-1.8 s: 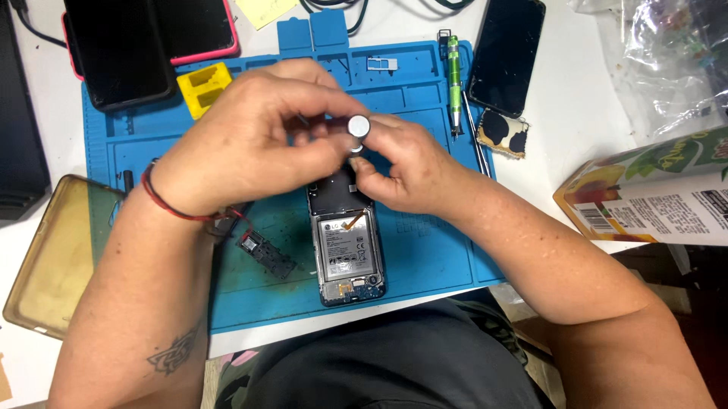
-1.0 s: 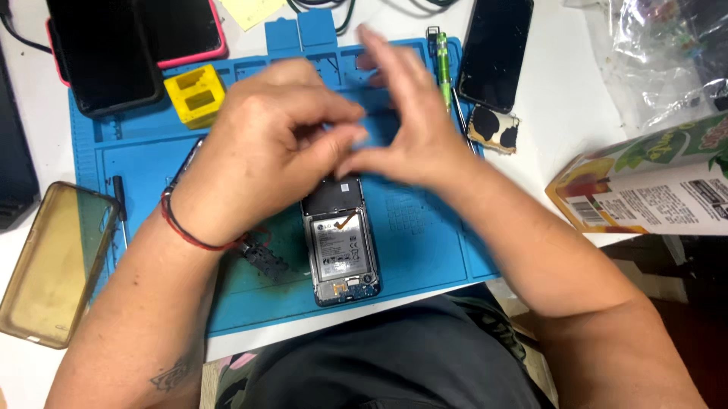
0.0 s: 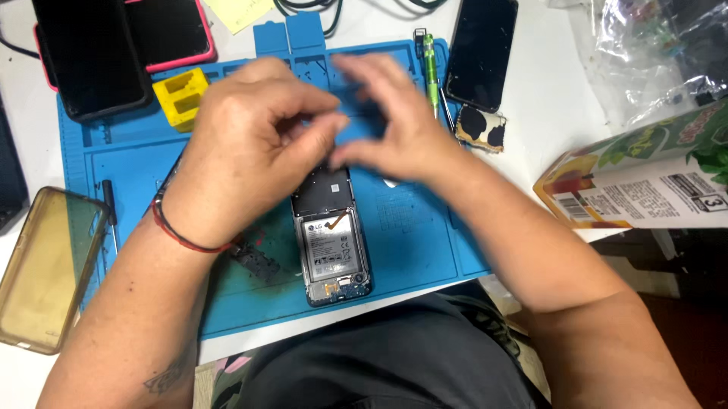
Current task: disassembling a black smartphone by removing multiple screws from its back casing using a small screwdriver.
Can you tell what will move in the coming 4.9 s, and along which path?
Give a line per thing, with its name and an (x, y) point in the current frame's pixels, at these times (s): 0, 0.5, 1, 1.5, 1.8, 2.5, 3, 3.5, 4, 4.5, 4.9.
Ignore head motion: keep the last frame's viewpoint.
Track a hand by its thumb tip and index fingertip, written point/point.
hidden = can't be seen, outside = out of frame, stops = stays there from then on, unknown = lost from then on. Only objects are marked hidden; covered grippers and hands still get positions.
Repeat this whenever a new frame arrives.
silver precision screwdriver: (341, 127) (351, 114) (361, 111) (353, 125) (352, 127) (364, 133) (362, 143) (361, 145) (360, 147) (355, 151) (357, 154)
left hand: (338, 119)/(337, 112) (327, 106)/(327, 80) (325, 162)/(319, 169) (327, 157)/(324, 162) (331, 160)/(326, 158) (283, 114)/(280, 114) (306, 118)/(303, 112) (311, 118)/(312, 112) (312, 122)/(314, 115) (318, 123)/(322, 114) (336, 152)/(371, 132)
right hand: (332, 167)/(335, 60) (336, 147)/(338, 123) (344, 131)/(351, 120) (340, 150)/(354, 137) (343, 152)/(355, 140) (348, 155)/(348, 144) (344, 168)/(343, 152) (341, 166)/(343, 152) (340, 169)/(344, 152) (337, 175)/(341, 158) (359, 175)/(330, 156)

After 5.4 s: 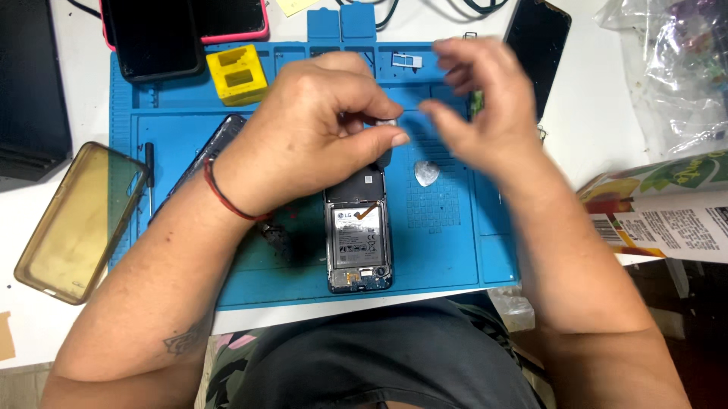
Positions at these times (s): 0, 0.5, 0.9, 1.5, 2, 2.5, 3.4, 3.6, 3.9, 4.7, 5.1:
silver precision screwdriver: (386, 136) (387, 125) (406, 131) (424, 116) (424, 115) (424, 112) (418, 114) (418, 114) (416, 117) stops
left hand: (405, 139)/(401, 123) (404, 132)/(400, 122) (403, 118)/(408, 77) (373, 164)/(373, 173) (372, 165)/(377, 165) (374, 167)/(374, 157) (375, 165)/(371, 161) (373, 167)/(373, 159) (376, 164)/(374, 166) (373, 172)/(377, 165) (383, 169)/(374, 161)
right hand: (424, 102)/(437, 49) (414, 141)/(401, 80) (384, 158)/(400, 144) (397, 135)/(406, 120) (399, 133)/(406, 120) (398, 131)/(406, 119) (393, 134)/(403, 120) (393, 134)/(401, 119) (392, 136)/(401, 123) stops

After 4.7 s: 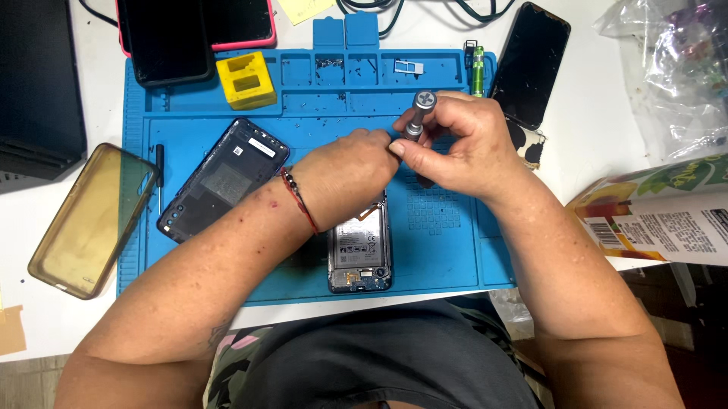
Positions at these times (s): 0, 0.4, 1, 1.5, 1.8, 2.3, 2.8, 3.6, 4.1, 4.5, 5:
silver precision screwdriver: (415, 124) (414, 124) (410, 125) (407, 141) (403, 142) (400, 146) (397, 148) (405, 160) (407, 164) (418, 156) (421, 151)
right hand: (390, 141)/(399, 128) (391, 144)/(399, 129) (392, 148)/(404, 132) (380, 164)/(388, 143) (375, 164)/(384, 144) (373, 165)/(380, 147) (376, 163)/(366, 136) (399, 171)/(377, 163) (399, 172)/(384, 168) (406, 168)/(394, 157) (407, 164)/(400, 152)

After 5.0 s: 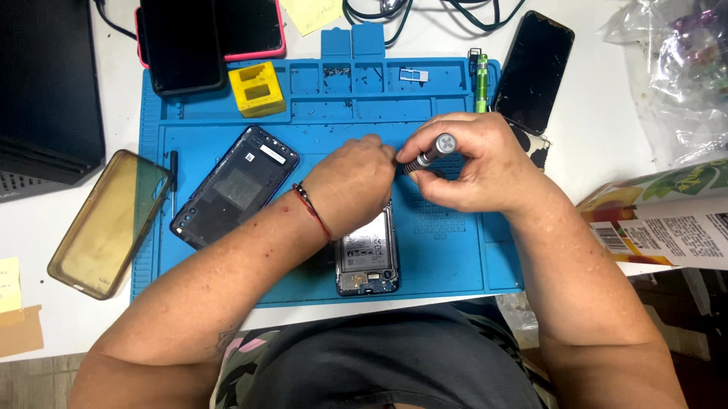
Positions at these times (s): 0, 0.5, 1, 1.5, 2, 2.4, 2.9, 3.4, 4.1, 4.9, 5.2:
silver precision screwdriver: (425, 158) (426, 158) (411, 152) (418, 148) (456, 92) (442, 108) (453, 104) (420, 165) (411, 184) (434, 196) (415, 190)
left hand: (381, 172)/(380, 168) (381, 183)/(378, 173) (380, 171)/(378, 175) (376, 177)/(374, 174) (365, 153)/(360, 154) (332, 222)/(355, 162) (336, 221)/(353, 156) (354, 243)/(351, 213) (392, 287)/(366, 287) (427, 194)/(441, 188) (421, 198)/(427, 174)
right hand: (412, 170)/(405, 159) (408, 174)/(403, 160) (404, 175)/(412, 172) (404, 160)/(408, 161) (443, 102)/(430, 108) (420, 121)/(410, 113) (417, 122)/(417, 118) (393, 184)/(398, 178) (386, 194)/(386, 192) (413, 210)/(406, 196) (425, 154)/(420, 98)

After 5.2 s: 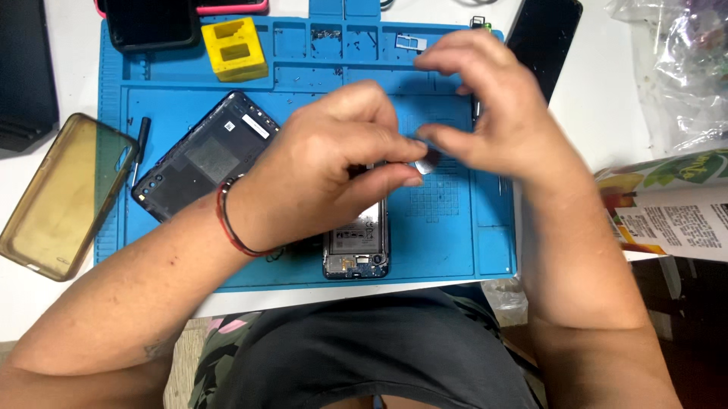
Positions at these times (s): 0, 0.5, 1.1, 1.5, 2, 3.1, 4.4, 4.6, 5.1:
silver precision screwdriver: (412, 166) (420, 153) (428, 141) (431, 135) (432, 133) (380, 172) (415, 165) stops
left hand: (418, 176)/(425, 149) (426, 168)/(434, 148) (379, 147)/(385, 143) (367, 177)/(375, 187) (377, 180)/(383, 188) (338, 176)/(337, 175) (357, 150)/(358, 148) (359, 164)/(372, 161) (357, 164)/(370, 163)
right hand: (422, 127)/(419, 63) (420, 174)/(402, 113) (414, 170)/(404, 151) (422, 156)/(411, 145) (419, 158)/(411, 143) (367, 185)/(359, 171) (403, 184)/(390, 168) stops

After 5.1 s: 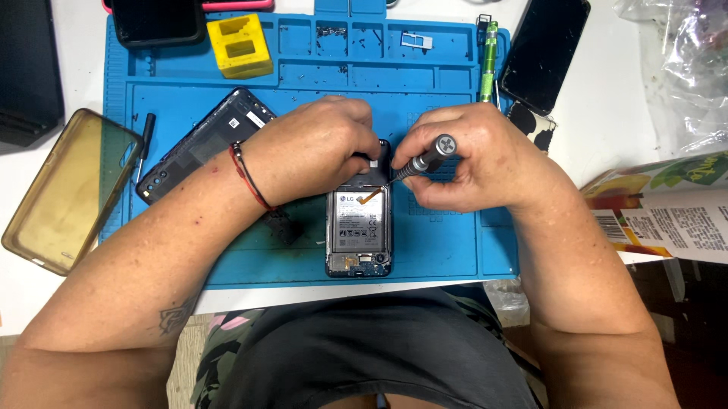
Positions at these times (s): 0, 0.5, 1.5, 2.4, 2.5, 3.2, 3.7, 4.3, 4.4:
silver precision screwdriver: (421, 162) (421, 163) (423, 162) (419, 166) (419, 165) (430, 162) (434, 158) (427, 127) (409, 130)
left hand: (362, 162)/(374, 161) (362, 166)/(376, 165) (362, 166)/(378, 164) (378, 179)/(374, 183) (378, 179)/(375, 183) (381, 179)/(379, 183) (382, 170)/(390, 175) (343, 108)/(342, 111) (337, 97)/(336, 96)
right hand: (406, 181)/(395, 164) (406, 180)/(394, 166) (408, 180)/(396, 165) (405, 180)/(392, 167) (406, 180)/(392, 167) (415, 177)/(403, 163) (420, 177)/(408, 162) (402, 144)/(402, 127) (387, 144)/(385, 126)

